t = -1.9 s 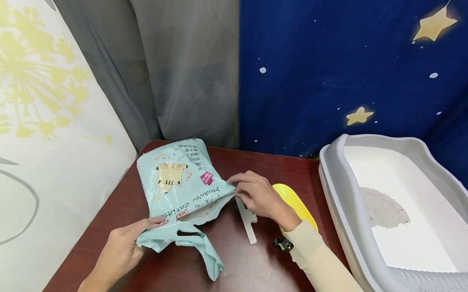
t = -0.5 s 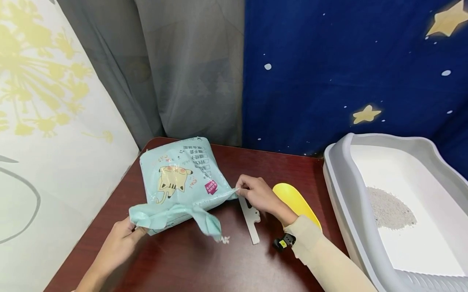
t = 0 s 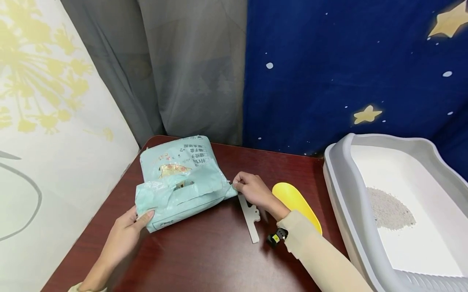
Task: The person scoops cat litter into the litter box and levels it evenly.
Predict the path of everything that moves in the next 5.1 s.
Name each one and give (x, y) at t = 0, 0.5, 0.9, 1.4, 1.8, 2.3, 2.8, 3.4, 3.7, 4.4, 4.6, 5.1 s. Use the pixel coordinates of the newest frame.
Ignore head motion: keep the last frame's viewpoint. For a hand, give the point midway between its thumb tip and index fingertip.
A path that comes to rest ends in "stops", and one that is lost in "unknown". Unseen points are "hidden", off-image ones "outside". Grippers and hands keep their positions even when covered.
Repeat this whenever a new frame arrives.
left hand: (149, 209) (146, 214) (150, 212) (158, 219) (167, 220) (172, 220) (168, 228) (185, 221) (182, 222) (181, 221) (184, 217) (188, 213)
right hand: (230, 186) (229, 184) (227, 188) (227, 190) (223, 200) (223, 198) (224, 200) (223, 199) (225, 199) stops

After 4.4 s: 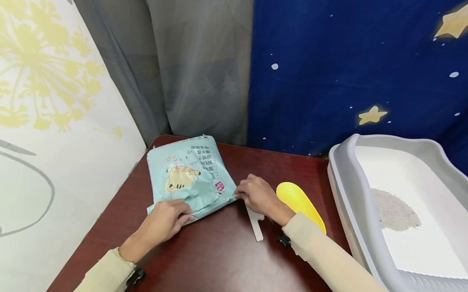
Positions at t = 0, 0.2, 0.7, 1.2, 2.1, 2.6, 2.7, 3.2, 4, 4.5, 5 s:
white bag sealing clip: (254, 218) (254, 218) (254, 218) (254, 218) (254, 217) (255, 216) (255, 215) (252, 206) (241, 186) (214, 219) (210, 212)
left hand: (188, 218) (191, 215) (195, 211) stops
right hand: (231, 196) (232, 196) (232, 196) (238, 195) (254, 214) (255, 212) (254, 210) (252, 201) (243, 192) (221, 218) (218, 212)

